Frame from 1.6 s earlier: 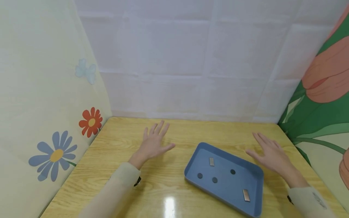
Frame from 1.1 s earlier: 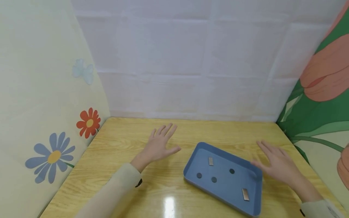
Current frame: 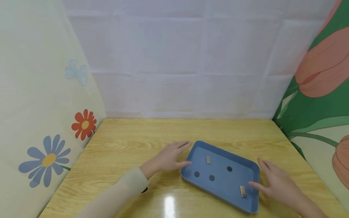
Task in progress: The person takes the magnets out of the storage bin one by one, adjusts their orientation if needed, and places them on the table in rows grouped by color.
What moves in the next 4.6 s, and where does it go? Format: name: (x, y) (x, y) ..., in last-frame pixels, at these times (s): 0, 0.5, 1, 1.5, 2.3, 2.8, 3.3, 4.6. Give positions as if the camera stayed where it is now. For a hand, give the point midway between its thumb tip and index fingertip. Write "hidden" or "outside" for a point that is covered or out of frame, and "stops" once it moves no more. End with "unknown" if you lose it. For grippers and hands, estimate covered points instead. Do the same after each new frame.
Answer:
blue plastic tray: (221, 176) (221, 176) (221, 176) (220, 171) (221, 160) (222, 154) (223, 151) (224, 150)
silver rectangular magnet: (208, 159) (208, 159) (208, 159) (207, 157) (206, 151) (206, 147) (207, 144) (207, 144)
silver rectangular magnet: (243, 191) (243, 191) (243, 191) (242, 184) (242, 171) (242, 161) (242, 156) (242, 155)
black round magnet: (197, 174) (197, 174) (197, 174) (197, 172) (199, 167) (202, 163) (205, 161) (205, 159)
black round magnet: (212, 177) (212, 177) (212, 177) (211, 175) (214, 166) (215, 161) (217, 157) (217, 156)
right hand: (247, 171) (247, 180) (248, 180) (246, 172) (243, 156) (242, 148) (242, 143) (242, 154)

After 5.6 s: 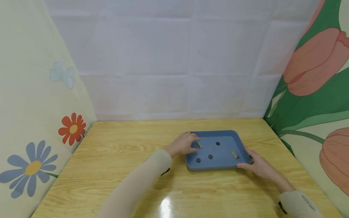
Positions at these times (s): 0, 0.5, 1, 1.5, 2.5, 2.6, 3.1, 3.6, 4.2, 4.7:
silver rectangular magnet: (200, 145) (200, 145) (199, 148) (200, 148) (199, 139) (198, 138) (190, 135) (181, 132) (174, 140) (174, 147)
left hand: (194, 145) (196, 146) (194, 148) (193, 150) (193, 139) (192, 139) (185, 135) (174, 134) (168, 142) (168, 147)

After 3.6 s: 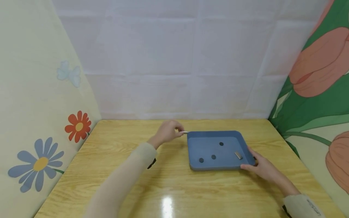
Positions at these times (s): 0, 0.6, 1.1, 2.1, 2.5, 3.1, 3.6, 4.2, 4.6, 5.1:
silver rectangular magnet: (184, 132) (177, 140) (177, 146) stops
left hand: (178, 134) (171, 141) (171, 147) (171, 146) (175, 140) (189, 137) (207, 140) (224, 143) (232, 148) (233, 152)

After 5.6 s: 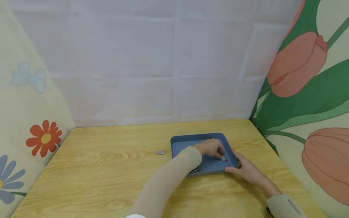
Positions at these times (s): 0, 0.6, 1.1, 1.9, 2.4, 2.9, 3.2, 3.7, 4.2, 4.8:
silver rectangular magnet: (223, 158) (224, 158) (223, 152) (214, 142) (200, 138) (183, 135) (171, 134) (151, 135) (142, 142) (142, 153)
left hand: (217, 156) (216, 159) (216, 152) (206, 143) (193, 140) (175, 137) (164, 135) (144, 137) (134, 145) (134, 155)

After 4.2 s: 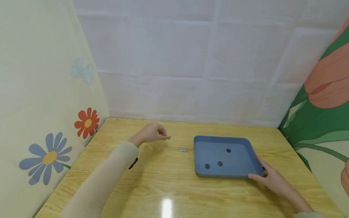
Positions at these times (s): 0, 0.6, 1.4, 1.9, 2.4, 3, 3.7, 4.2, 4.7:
silver rectangular magnet: (167, 137) (165, 147) stops
left hand: (160, 139) (158, 148) (158, 149) (162, 146) (176, 143) (190, 149) (201, 163) (201, 167) (202, 163)

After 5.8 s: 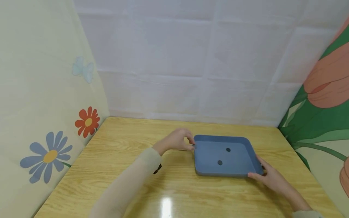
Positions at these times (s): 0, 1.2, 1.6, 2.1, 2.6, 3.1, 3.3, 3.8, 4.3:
black round magnet: (194, 146) (184, 158) (184, 158) (184, 158) (184, 158) hidden hidden hidden hidden
left hand: (188, 148) (179, 158) (182, 152) (193, 151) (204, 156) (211, 160) (213, 162) (215, 164) (215, 159)

